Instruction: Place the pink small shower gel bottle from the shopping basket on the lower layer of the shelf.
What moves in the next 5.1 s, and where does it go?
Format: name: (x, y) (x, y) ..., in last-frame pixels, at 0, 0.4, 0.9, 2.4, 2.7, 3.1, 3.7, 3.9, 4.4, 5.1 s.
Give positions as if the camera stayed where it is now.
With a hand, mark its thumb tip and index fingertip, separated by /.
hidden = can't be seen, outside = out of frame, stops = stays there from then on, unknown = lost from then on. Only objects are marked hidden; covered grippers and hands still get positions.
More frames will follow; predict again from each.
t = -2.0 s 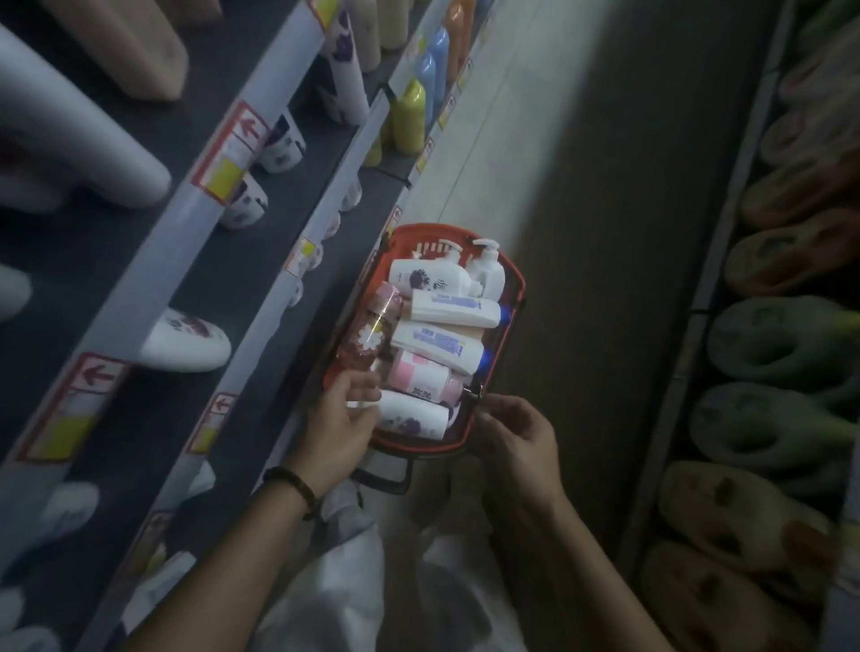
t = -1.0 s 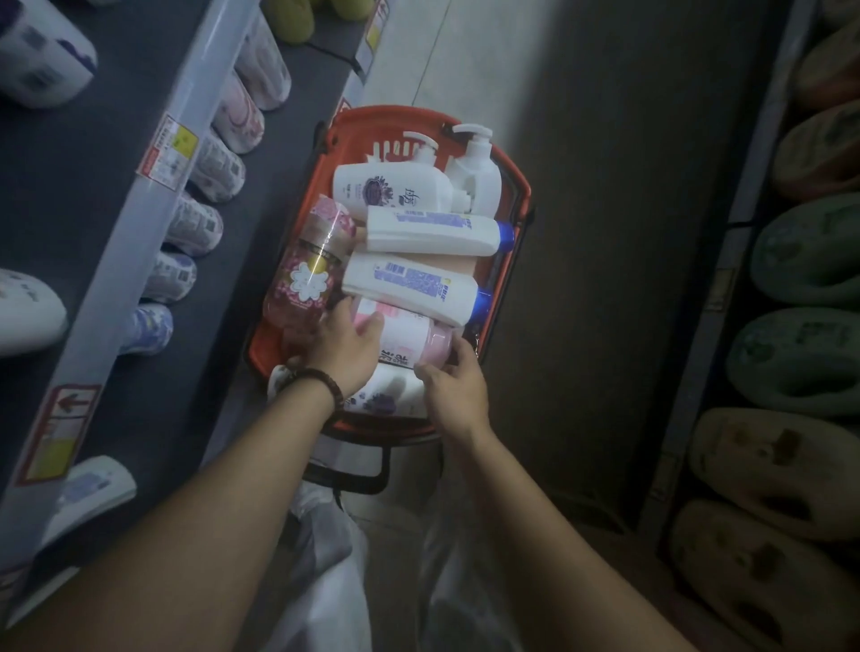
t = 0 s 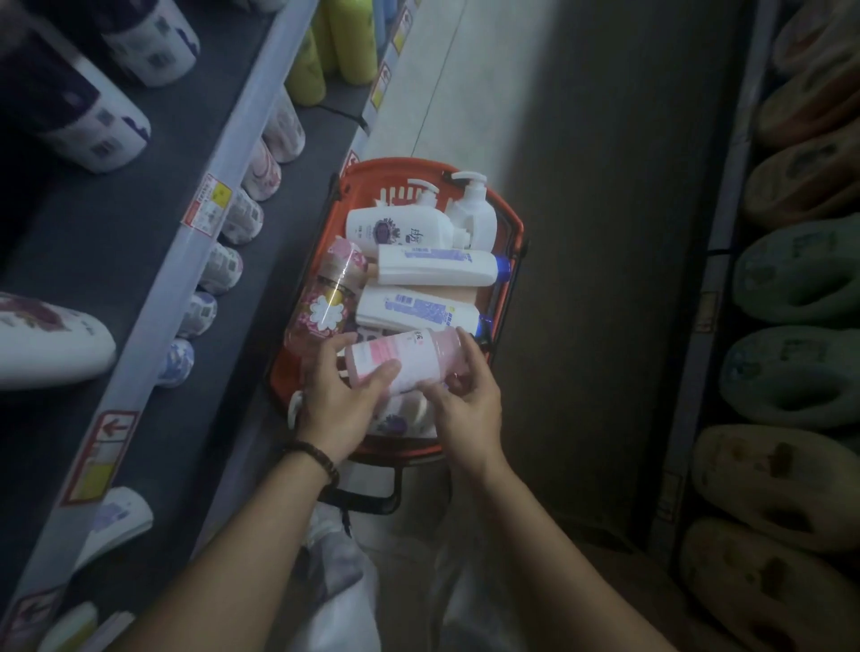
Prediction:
pink pump bottle with black pump: (406, 360) (407, 357) (371, 321) hidden hidden hidden hidden hidden hidden hidden
left hand: (394, 372)/(361, 343) (427, 410)/(386, 347) (403, 392)/(343, 319) unknown
right hand: (419, 383)/(454, 330) (435, 369)/(456, 295) (429, 345)/(474, 216) unknown

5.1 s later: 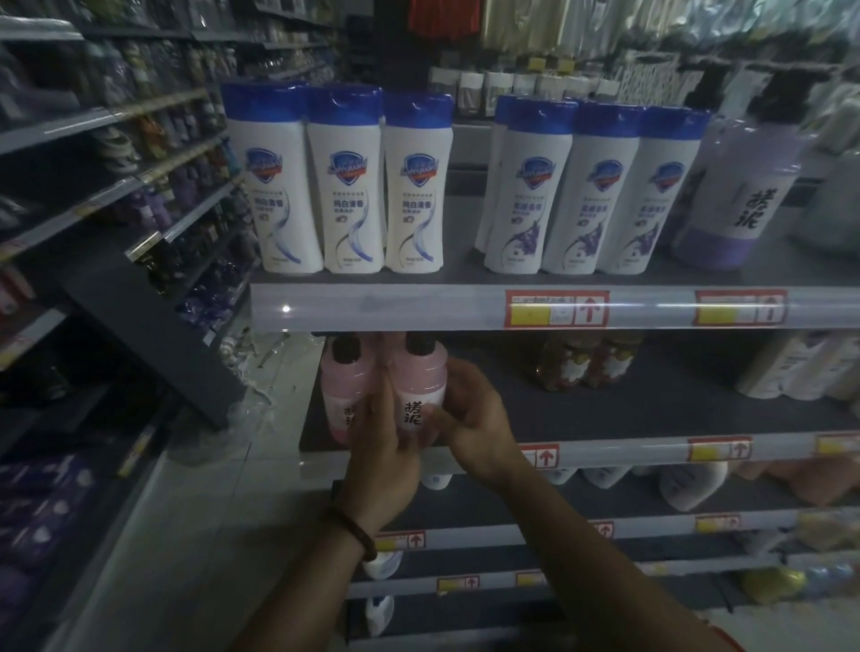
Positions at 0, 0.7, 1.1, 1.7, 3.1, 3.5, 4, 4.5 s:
pink pump bottle with black pump: (418, 391) (415, 390) (410, 389) (406, 389) (401, 393) (401, 393) hidden hidden
left hand: (421, 425)/(394, 356) (432, 432)/(394, 378) unknown
right hand: (431, 407)/(441, 365) (427, 411)/(438, 370) (416, 420)/(421, 384) (413, 415)/(419, 395) (538, 464)/(531, 463) (655, 536)/(650, 530) (840, 651)/(832, 638) outside

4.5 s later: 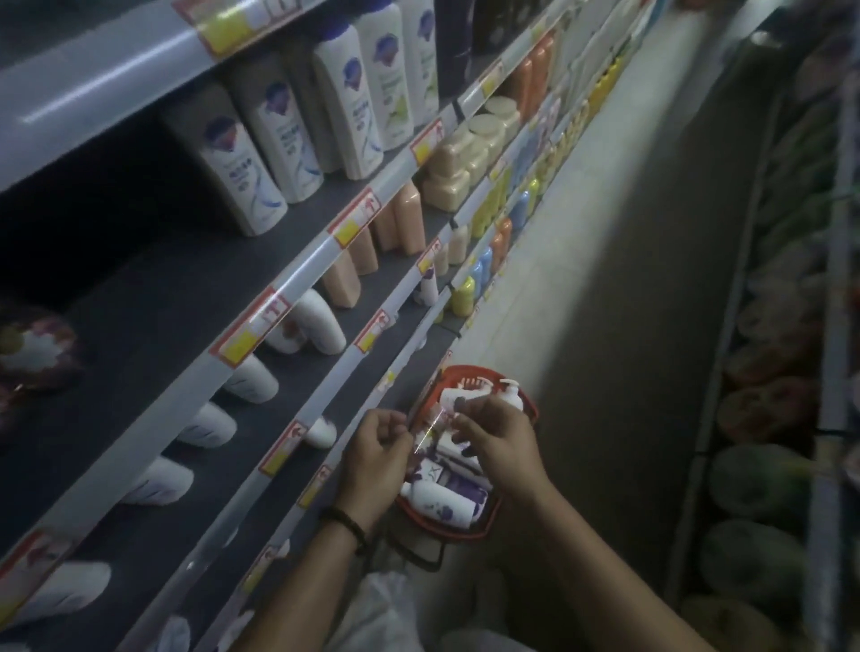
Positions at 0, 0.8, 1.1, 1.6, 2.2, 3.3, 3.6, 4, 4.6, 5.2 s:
clear pink bottle with flower label: (429, 437) (429, 437) (429, 437) (431, 434) (433, 436) (419, 420) (417, 409) (417, 391) (403, 350) (339, 313)
left hand: (401, 433)/(405, 423) (406, 405)/(401, 394) (406, 423)/(402, 412) (423, 434)/(417, 422) (435, 446)/(415, 421) (433, 425)/(410, 408) (428, 413)/(407, 396) (423, 396)/(400, 373) (406, 357)/(375, 331) (337, 337)/(280, 296)
right hand: (457, 414)/(458, 415) (457, 408)/(457, 408) (459, 415)/(459, 416) (448, 426)/(448, 427) (449, 436)/(449, 432) (431, 424)/(440, 419) (424, 407)/(435, 398) (414, 385)/(421, 375) (382, 348)/(400, 337) (303, 328)/(323, 307)

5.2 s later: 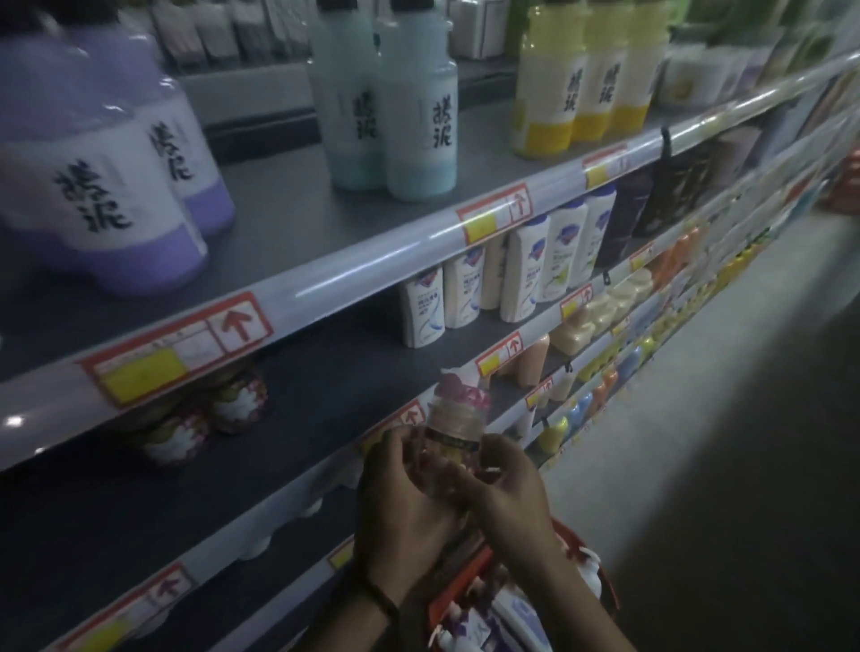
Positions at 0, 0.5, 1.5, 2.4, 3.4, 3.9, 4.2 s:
clear pink bottle with flower label: (451, 433) (355, 404) (216, 429) (216, 438) (221, 431) (217, 433) (217, 444)
left hand: (476, 482)/(436, 426) (380, 453)/(332, 415) (214, 459)/(156, 417) (214, 463)/(140, 425) (221, 470)/(155, 438) (213, 470)/(152, 461) (221, 475)/(195, 483)
right hand: (443, 459)/(462, 442) (327, 444)/(368, 410) (180, 455)/(212, 391) (194, 462)/(209, 400) (219, 462)/(232, 413) (218, 466)/(238, 414) (273, 442)/(275, 435)

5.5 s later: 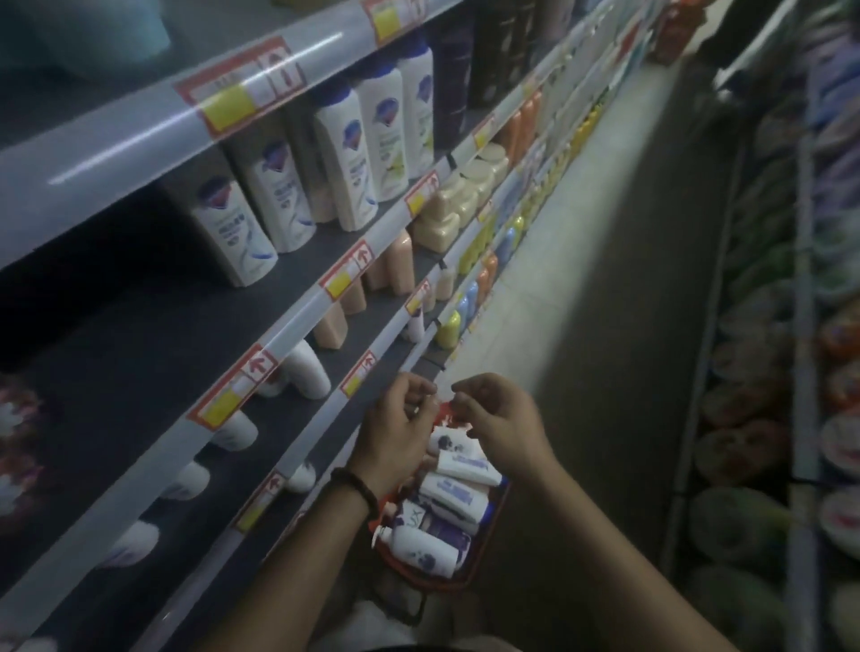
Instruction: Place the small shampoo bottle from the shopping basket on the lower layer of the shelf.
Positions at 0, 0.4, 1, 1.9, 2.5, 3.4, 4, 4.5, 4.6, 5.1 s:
white Safeguard bottle with blue cap: (470, 469) (470, 469) (470, 469) (479, 473) (477, 473) (482, 450) (486, 414) (475, 355) (469, 346) (426, 311)
left hand: (432, 395)/(433, 390) (453, 431)/(456, 434) (470, 458)/(470, 457) (484, 482)/(481, 460) (470, 486)/(478, 463) (481, 448)/(477, 435) (481, 416)/(484, 397) (472, 356)/(470, 337) (466, 343)/(459, 322) (426, 328)/(407, 294)
right hand: (460, 395)/(455, 391) (506, 438)/(504, 436) (523, 469)/(520, 471) (505, 480)/(503, 475) (507, 491)/(503, 488) (508, 470)/(509, 467) (507, 418)/(499, 407) (494, 371)/(486, 350) (489, 360)/(483, 338) (449, 319)/(442, 300)

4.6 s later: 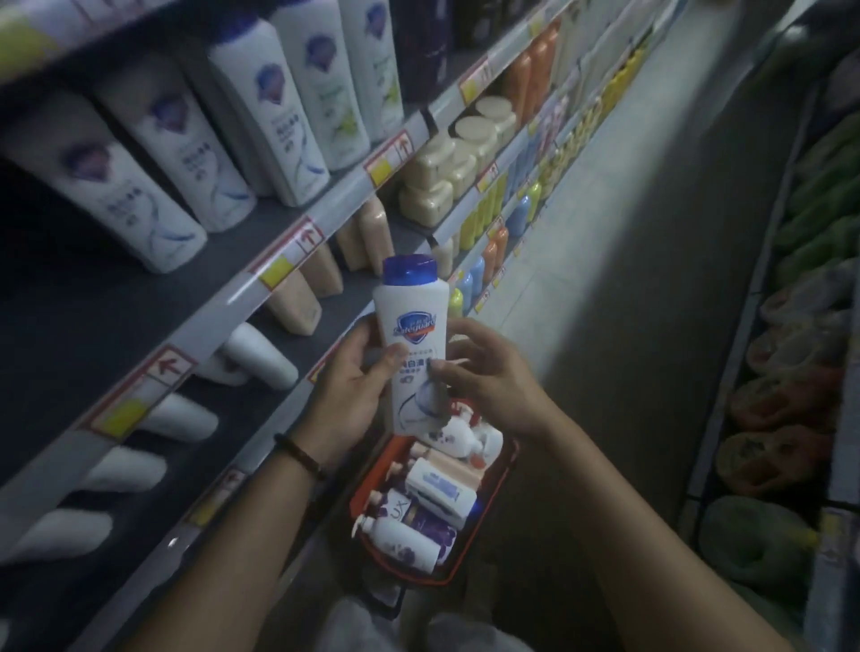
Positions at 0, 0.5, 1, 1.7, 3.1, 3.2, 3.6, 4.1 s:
white Safeguard bottle with blue cap: (414, 345) (345, 307) (250, 263) (203, 189) (208, 172) (206, 170) (217, 168) (226, 159)
left hand: (406, 343)/(401, 315) (338, 331)/(319, 286) (237, 294)/(211, 248) (202, 221)/(156, 175) (226, 214)/(166, 169) (238, 225)/(172, 182) (237, 229)/(196, 187) (243, 217)/(192, 173)
right hand: (437, 363)/(433, 335) (371, 318)/(363, 294) (260, 270)/(261, 235) (238, 232)/(227, 195) (243, 228)/(208, 160) (244, 225)/(211, 166) (253, 224)/(226, 161) (249, 213)/(226, 152)

